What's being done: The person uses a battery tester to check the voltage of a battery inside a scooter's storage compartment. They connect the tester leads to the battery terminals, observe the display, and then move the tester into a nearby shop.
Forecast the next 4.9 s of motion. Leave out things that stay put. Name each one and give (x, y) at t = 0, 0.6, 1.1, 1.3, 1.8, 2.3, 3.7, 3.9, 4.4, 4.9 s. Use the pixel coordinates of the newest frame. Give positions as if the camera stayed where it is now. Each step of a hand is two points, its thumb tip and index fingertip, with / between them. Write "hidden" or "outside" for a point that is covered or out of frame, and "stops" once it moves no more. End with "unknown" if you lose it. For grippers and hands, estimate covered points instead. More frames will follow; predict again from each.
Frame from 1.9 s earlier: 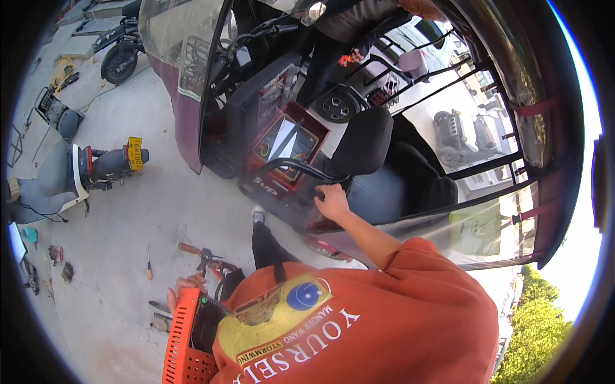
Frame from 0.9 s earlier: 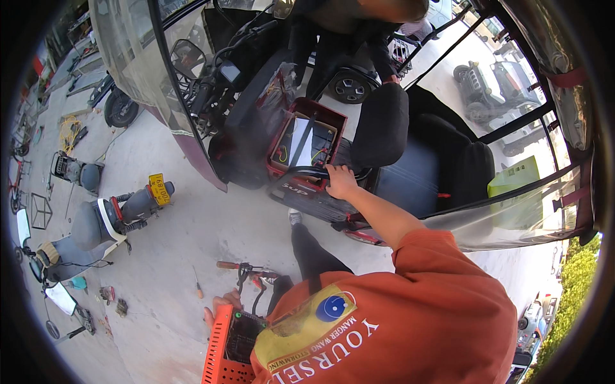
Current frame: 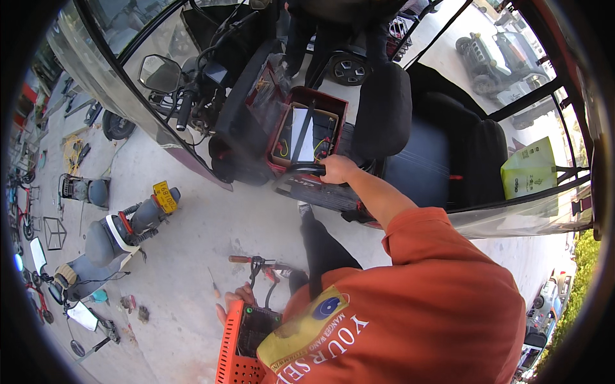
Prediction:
orange battery tester with clamp leads: (244, 346) (243, 355) (238, 357) (237, 356) (239, 356) (245, 360) (232, 364) (231, 363) (235, 361) (238, 369)
left hand: (211, 305)/(238, 301) (207, 310)/(232, 308) (198, 312)/(222, 309) (197, 311)/(220, 308) (198, 309)/(220, 305) (208, 306)/(224, 300) (191, 314)/(211, 308) (191, 312)/(212, 306) (196, 314)/(215, 309) (197, 324)/(211, 321)

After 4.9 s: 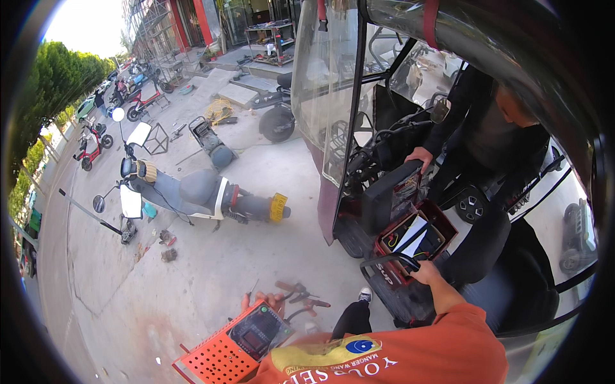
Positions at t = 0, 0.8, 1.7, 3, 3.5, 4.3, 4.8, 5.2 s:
orange battery tester with clamp leads: (235, 348) (222, 358) (257, 339) (252, 334) (295, 289) (298, 277) (277, 284) (283, 283)
left hand: (244, 295)/(263, 302) (228, 305)/(244, 310) (259, 293)/(278, 301) (262, 287)/(276, 298) (292, 249)/(308, 257) (292, 243)/(301, 238) (280, 258)/(291, 252) (286, 263)/(297, 254)
right hand: (410, 273)/(415, 266) (409, 273)/(414, 269) (409, 275)/(412, 270) (403, 278)/(409, 276) (401, 254)/(398, 255) (433, 259)/(435, 251) (438, 254)/(436, 249) (438, 254)/(438, 247)

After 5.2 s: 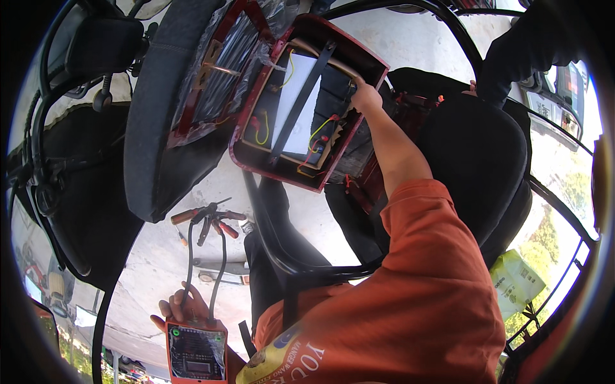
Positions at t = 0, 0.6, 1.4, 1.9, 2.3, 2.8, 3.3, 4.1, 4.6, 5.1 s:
orange battery tester with clamp leads: (198, 359) (201, 360) (200, 358) (198, 357) (198, 357) (199, 356) (199, 358) (199, 363) (202, 364) (209, 371)
left hand: (173, 311)/(168, 292) (169, 317)/(170, 292) (173, 314)/(172, 290) (171, 313)/(173, 290) (174, 313)/(174, 290) (165, 312)/(170, 289) (167, 315)/(167, 298) (172, 308)/(168, 300) (158, 310)/(179, 314) (170, 321)/(186, 321)
right hand: (358, 96)/(355, 79) (357, 98)/(353, 79) (359, 97)/(359, 81) (359, 99)/(358, 83) (355, 99)/(354, 82) (358, 101)/(359, 85) (354, 101)/(357, 85) (285, 133)/(282, 119) (336, 114)/(344, 101) (291, 153)/(286, 149)

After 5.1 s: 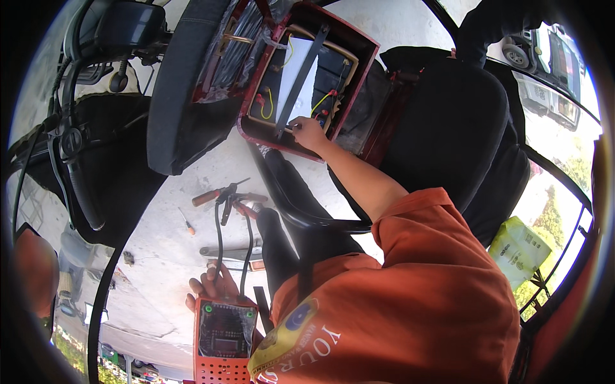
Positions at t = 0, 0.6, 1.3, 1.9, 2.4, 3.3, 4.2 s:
left hand: (185, 293)/(201, 291) (187, 294)/(201, 292) (187, 290)/(201, 291) (184, 288)/(197, 287) (181, 291)/(194, 290) (182, 299)/(195, 296) (194, 304)/(197, 281)
right hand: (295, 128)/(290, 125) (280, 121)/(276, 102) (278, 98)/(278, 72) (274, 141)/(273, 131) (286, 225)/(285, 199) (340, 98)/(356, 81) (326, 71)/(339, 49)

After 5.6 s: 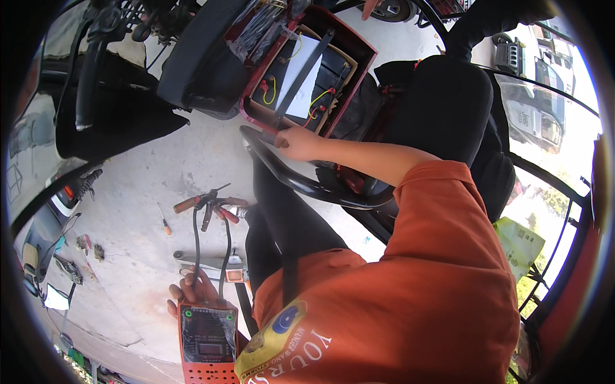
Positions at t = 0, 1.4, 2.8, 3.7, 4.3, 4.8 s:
orange battery tester with clamp leads: (209, 348) (212, 357) outside (220, 381) stops
left hand: (172, 294)/(186, 298) (169, 313)/(183, 312) (193, 368)/(190, 361) (178, 350)/(177, 345) (175, 347)/(182, 344) (173, 340)/(183, 339)
right hand: (282, 150)/(279, 147) (294, 163)/(292, 157) (293, 161)/(292, 154) (291, 160)/(290, 153) stops

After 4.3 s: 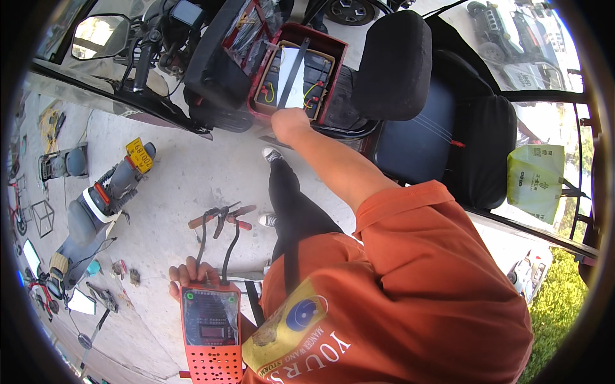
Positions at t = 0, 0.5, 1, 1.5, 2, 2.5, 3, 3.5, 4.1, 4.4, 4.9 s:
orange battery tester with clamp leads: (212, 336) (211, 332) (211, 335) (208, 332) (199, 334) (209, 334) (220, 316) (230, 313) (235, 319) stops
left hand: (169, 282)/(179, 283) (169, 273)/(179, 275) (167, 279)/(178, 280) (166, 276)/(176, 276) (156, 275)/(165, 272) (161, 285)/(171, 283) (178, 275)/(190, 278) (190, 274)/(201, 277) (197, 276)/(209, 279) (205, 268)/(215, 271) (206, 267)/(218, 271)
right hand: (284, 128)/(283, 127) (284, 129)/(283, 128) (284, 130)/(284, 128) (286, 130)/(286, 128) (288, 129)/(286, 129) (287, 130)/(288, 127) (293, 129)/(294, 126) (293, 127)/(296, 124) (295, 129)/(300, 130) (292, 130)/(295, 126) unknown

